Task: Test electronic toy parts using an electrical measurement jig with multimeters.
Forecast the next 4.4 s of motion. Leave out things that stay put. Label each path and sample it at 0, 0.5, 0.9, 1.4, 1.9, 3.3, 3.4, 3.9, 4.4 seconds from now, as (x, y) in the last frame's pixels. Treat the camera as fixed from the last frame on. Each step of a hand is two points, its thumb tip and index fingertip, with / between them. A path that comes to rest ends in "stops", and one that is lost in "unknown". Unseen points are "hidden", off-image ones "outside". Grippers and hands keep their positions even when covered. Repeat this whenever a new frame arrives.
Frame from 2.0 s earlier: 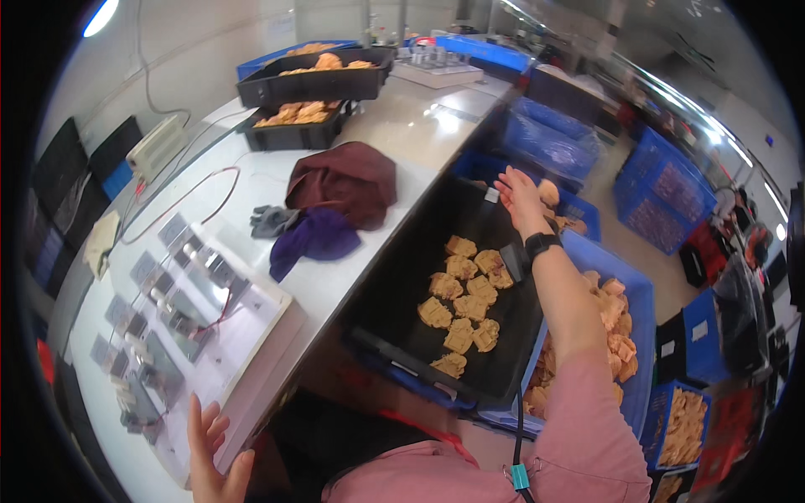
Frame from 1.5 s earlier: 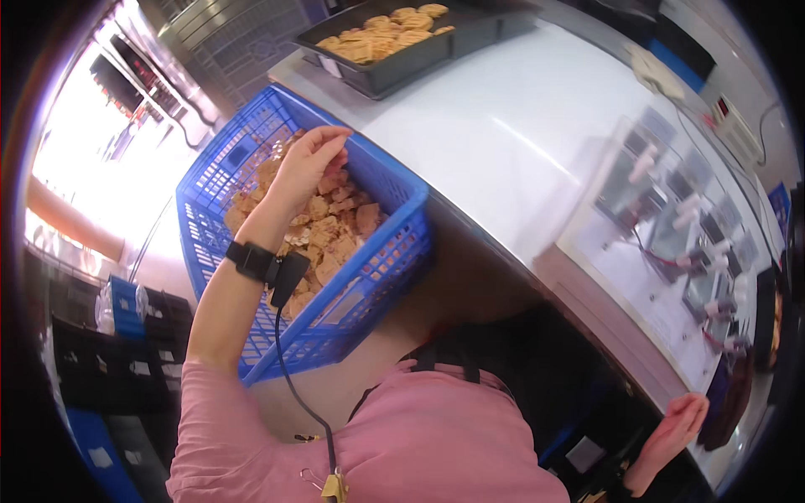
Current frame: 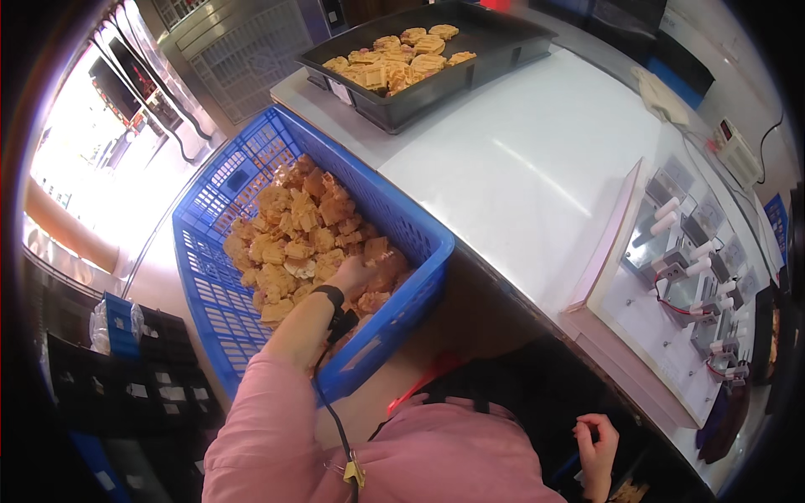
tan plastic toy gearbox part: hidden (387, 149) (690, 313) (667, 321) (595, 274) (683, 175) (684, 179) (680, 205) (670, 223)
left hand: (379, 269)/(367, 268) (336, 174)/(370, 168) (669, 328)/(666, 306) (668, 306)/(649, 270) (556, 228)/(598, 237) (684, 181)/(676, 138) (685, 189)/(682, 147) (678, 222)/(687, 188) (618, 215)/(620, 171)
right hand: (582, 425)/(582, 422) (573, 401)/(577, 389) (670, 365)/(697, 317) (650, 356)/(691, 330) (641, 319)/(653, 299) (641, 295)/(657, 270) (641, 296)/(656, 271) (649, 291)/(660, 267) (656, 292)/(667, 276)

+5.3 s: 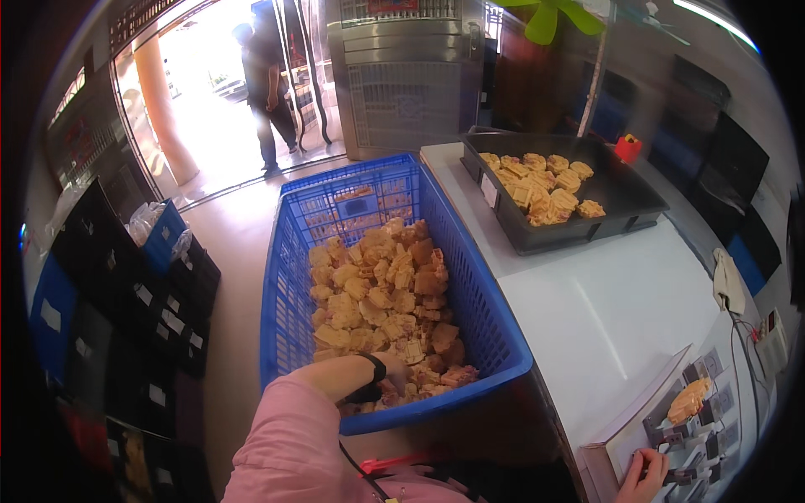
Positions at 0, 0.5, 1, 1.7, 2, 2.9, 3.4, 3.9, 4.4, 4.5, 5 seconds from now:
tan plastic toy gearbox part: hidden hidden hidden (306, 173) (341, 136) (569, 275) (623, 335) (632, 325) (541, 274) (532, 270) (665, 234)
left hand: (398, 397)/(404, 377) (386, 389)/(389, 366) (375, 388)/(387, 368) (292, 175)/(301, 177) (321, 136)/(341, 140) (547, 284)/(555, 270) (614, 348)/(621, 313) (631, 340)/(626, 315) (547, 292)/(541, 274) (540, 286)/(534, 267) (674, 241)/(660, 223)

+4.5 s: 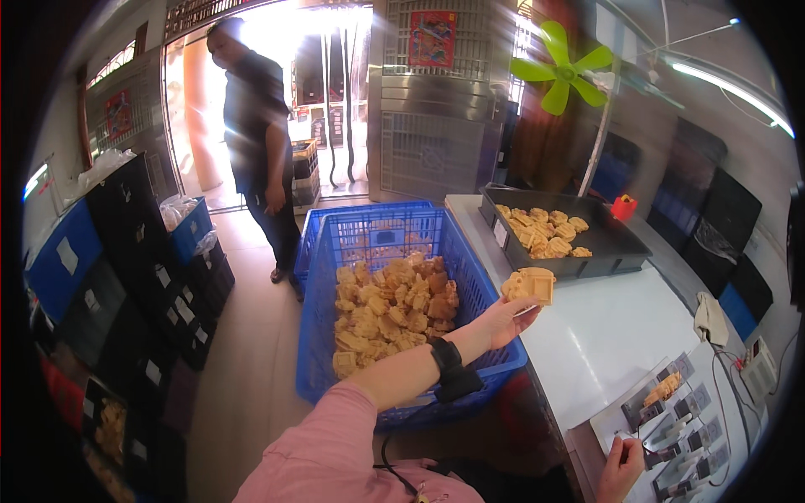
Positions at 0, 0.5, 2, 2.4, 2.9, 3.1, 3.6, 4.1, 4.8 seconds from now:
tan plastic toy gearbox part: (530, 288) (632, 261) (542, 341) (649, 358) (628, 361) (631, 362) (654, 379) (678, 374) hidden
left hand: (535, 298)/(531, 287) (637, 263)/(630, 254) (547, 354)/(542, 332) (646, 375)/(651, 335) (625, 373)/(629, 343) (623, 370)/(631, 347) (637, 372)/(651, 364) (674, 361)/(682, 363) unknown
right hand: (619, 440)/(621, 439) (620, 440)/(622, 441) (618, 443)/(621, 442) (620, 448)/(622, 447) (628, 459)/(632, 451) (628, 479)/(635, 470) (645, 498)/(660, 491) (653, 454)/(671, 448) (656, 448)/(670, 438)

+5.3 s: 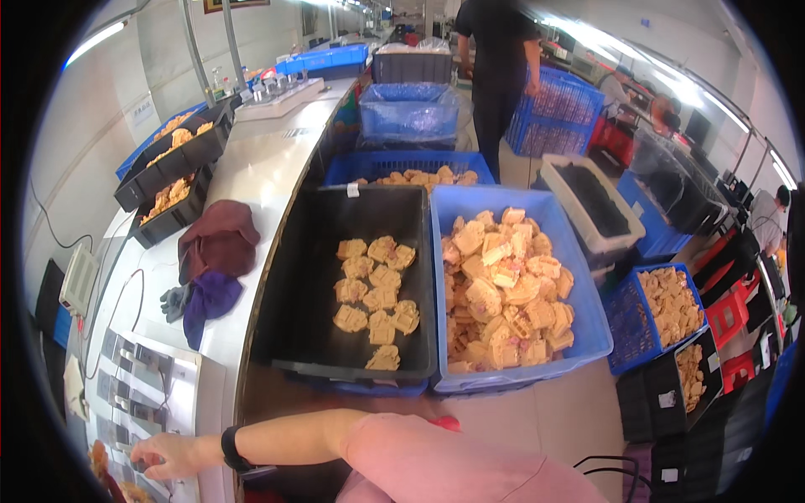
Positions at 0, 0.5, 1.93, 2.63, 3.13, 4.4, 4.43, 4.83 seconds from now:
right hand: (155, 475)/(141, 459) (160, 478)/(143, 462) (178, 484)/(156, 468) (179, 468)/(175, 464) (189, 484)/(185, 475) stops

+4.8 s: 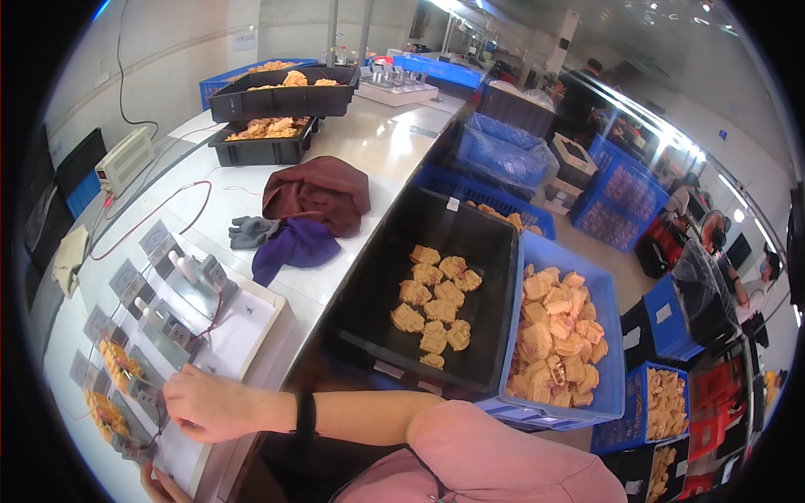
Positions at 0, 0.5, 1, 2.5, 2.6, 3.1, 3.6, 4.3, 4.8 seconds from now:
left hand: (157, 470)/(148, 462) (152, 469)/(143, 460) (153, 470)/(145, 461) (150, 487)/(127, 472) unknown

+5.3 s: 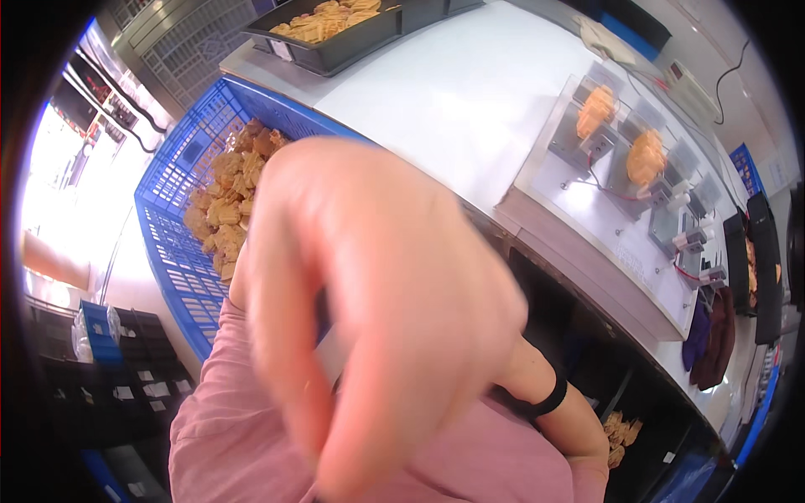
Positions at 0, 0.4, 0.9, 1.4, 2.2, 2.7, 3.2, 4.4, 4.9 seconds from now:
left hand: (318, 458)/(334, 473) (333, 430)/(382, 451) (303, 415)/(344, 423) (368, 444)/(398, 439) (370, 449)/(400, 437) (360, 440)/(392, 424) unknown
right hand: (402, 342)/(420, 322) (404, 345)/(418, 322) (374, 298)/(377, 283) unknown

